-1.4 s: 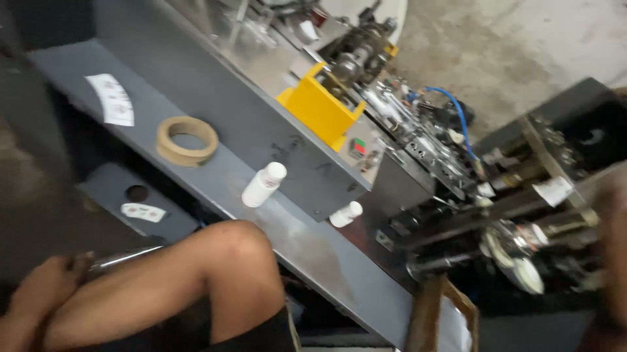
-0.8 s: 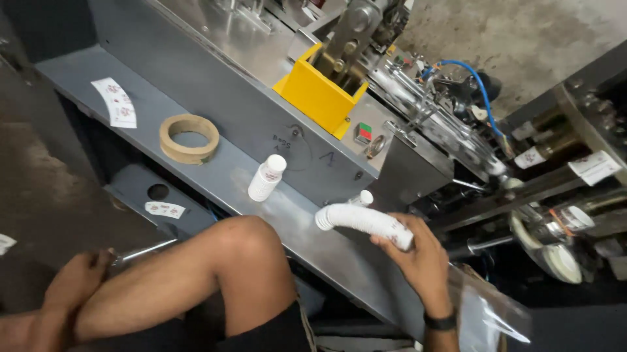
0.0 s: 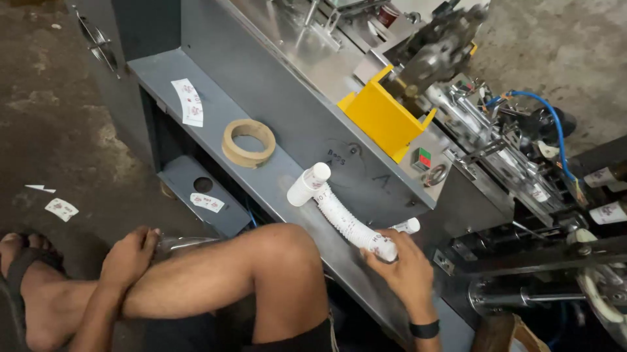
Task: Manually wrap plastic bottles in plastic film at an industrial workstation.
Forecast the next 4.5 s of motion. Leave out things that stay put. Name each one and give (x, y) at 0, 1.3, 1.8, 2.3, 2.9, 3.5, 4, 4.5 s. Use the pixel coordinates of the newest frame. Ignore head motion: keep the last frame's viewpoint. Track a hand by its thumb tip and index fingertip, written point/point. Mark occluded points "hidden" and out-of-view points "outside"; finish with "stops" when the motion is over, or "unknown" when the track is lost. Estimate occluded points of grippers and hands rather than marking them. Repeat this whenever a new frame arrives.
tall stack of white paper cups: (351, 225) (349, 223) (346, 218) (344, 220) (343, 220) (339, 221) stops
few nested white paper cups: hidden (305, 212) (305, 212) (305, 212) (305, 212) (300, 214) (301, 209) (343, 263)
clear plastic sleeve: (184, 243) (182, 239) (181, 240) (182, 243) (176, 244) (237, 188) (238, 187) (319, 303)
left hand: (155, 230)/(150, 237) (153, 226)/(148, 235) (153, 227)/(146, 239) (153, 229)/(146, 242) (159, 224)/(150, 237) (297, 213)/(290, 203) (301, 217)/(291, 209) (331, 270)/(305, 272)
right hand: (365, 249)/(380, 231) (327, 238)/(341, 224) (321, 235)/(339, 226) (339, 229)/(358, 211) (351, 223)/(367, 205) (338, 230)/(355, 215) (358, 228)/(380, 207) (381, 271)/(384, 238)

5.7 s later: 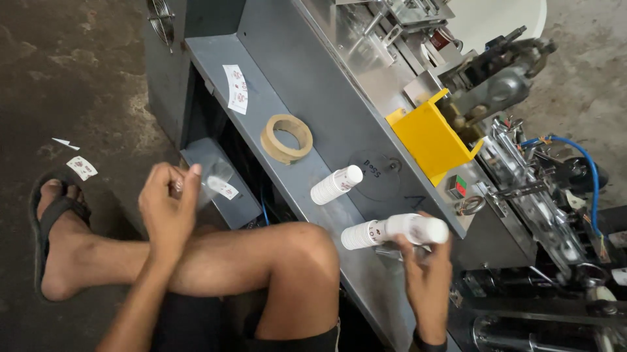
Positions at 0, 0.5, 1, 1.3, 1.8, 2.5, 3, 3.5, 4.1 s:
stack of white paper cups: (431, 251) (430, 248) (412, 266) (380, 254) (367, 240) (364, 228) stops
clear plastic sleeve: (208, 186) (180, 207) (166, 204) (175, 207) (171, 206) (174, 210) (176, 208) (179, 213) (175, 219)
left hand: (197, 177)/(184, 197) (188, 199)/(175, 216) (182, 196)/(172, 212) (182, 197)/(173, 212) (177, 193)/(170, 206) (175, 192)/(171, 208) (175, 190)/(171, 206) (181, 195)/(178, 208) (179, 203)/(176, 217)
right hand: (397, 240)/(416, 221) (429, 248)/(447, 247) (394, 269)/(413, 273) (362, 267)/(382, 260) (348, 256)/(367, 248) (429, 299)/(428, 275) unknown

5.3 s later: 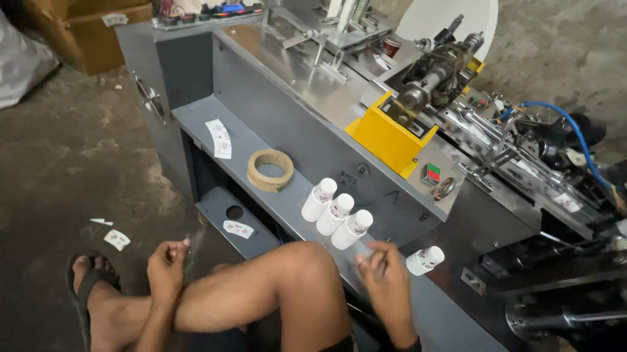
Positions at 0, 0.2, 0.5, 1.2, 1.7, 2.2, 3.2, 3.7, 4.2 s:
stack of white paper cups: (352, 229) (352, 229) (352, 229) (352, 229) (352, 229) (368, 255) (365, 306) (364, 339) (349, 332)
clear plastic sleeve: (193, 249) (241, 272) (311, 286) (314, 314) (350, 230) (375, 246) (367, 306) (371, 316) (353, 318)
left hand: (188, 244)/(187, 248) (227, 273)/(232, 271) (305, 315)/(300, 314) (328, 335)/(329, 318) (351, 250)/(358, 237) (356, 286)/(362, 270) (332, 332)/(336, 303) unknown
right hand: (359, 259)/(373, 247) (331, 291)/(337, 285) (327, 309)/(333, 311) (327, 339)/(325, 323) (378, 233)/(378, 220) (377, 282)/(377, 277) outside (387, 305)/(384, 288) (386, 302)/(374, 292)

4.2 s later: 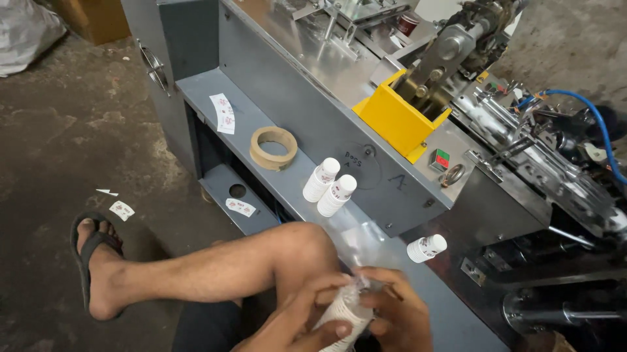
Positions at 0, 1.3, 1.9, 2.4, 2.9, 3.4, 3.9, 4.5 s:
tall stack of white paper cups: (336, 196) (336, 196) (336, 196) (336, 196) (336, 196) (336, 196) (332, 194) (358, 222)
clear plastic sleeve: hidden hidden (284, 331) (301, 283) (284, 292) (336, 220) (317, 174) (367, 208)
left hand: outside/(339, 333) (302, 313)/(310, 306) (277, 324)/(270, 331) (309, 350)/(293, 349) (280, 312)/(284, 306) (318, 253)/(321, 242) (332, 218)/(325, 208) (339, 254)/(336, 235)
right hand: (382, 291)/(371, 280) (393, 318)/(403, 279) (303, 342)/(308, 294) outside/(312, 350) (318, 318)/(322, 334) (338, 248)/(351, 246) (348, 200)/(353, 193) (352, 250)/(355, 251)

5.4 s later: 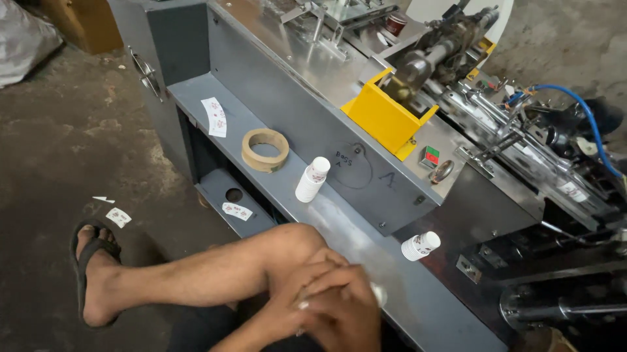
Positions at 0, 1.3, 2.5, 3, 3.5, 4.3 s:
tall stack of white paper cups: (372, 293) (309, 312) hidden hidden hidden hidden
short stack of white paper cups: (420, 245) (420, 245) (420, 245) (420, 245) (420, 245) (404, 244)
long stack of white paper cups: hidden hidden outside outside (612, 204) (426, 228)
clear plastic sleeve: (372, 293) (314, 317) hidden hidden hidden hidden
left hand: (328, 340)/(338, 319) (333, 317)/(327, 270) unknown
right hand: (286, 329)/(301, 315) (318, 334)/(328, 302) outside outside (530, 246)/(612, 214) (405, 241)/(429, 230)

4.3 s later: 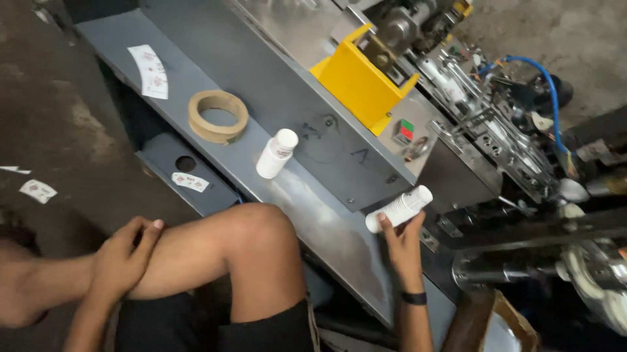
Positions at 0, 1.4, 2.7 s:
long stack of white paper cups: (406, 204) (297, 172) (311, 170)
right hand: (385, 218)/(408, 206) (303, 175)/(332, 141) (434, 112)/(421, 112)

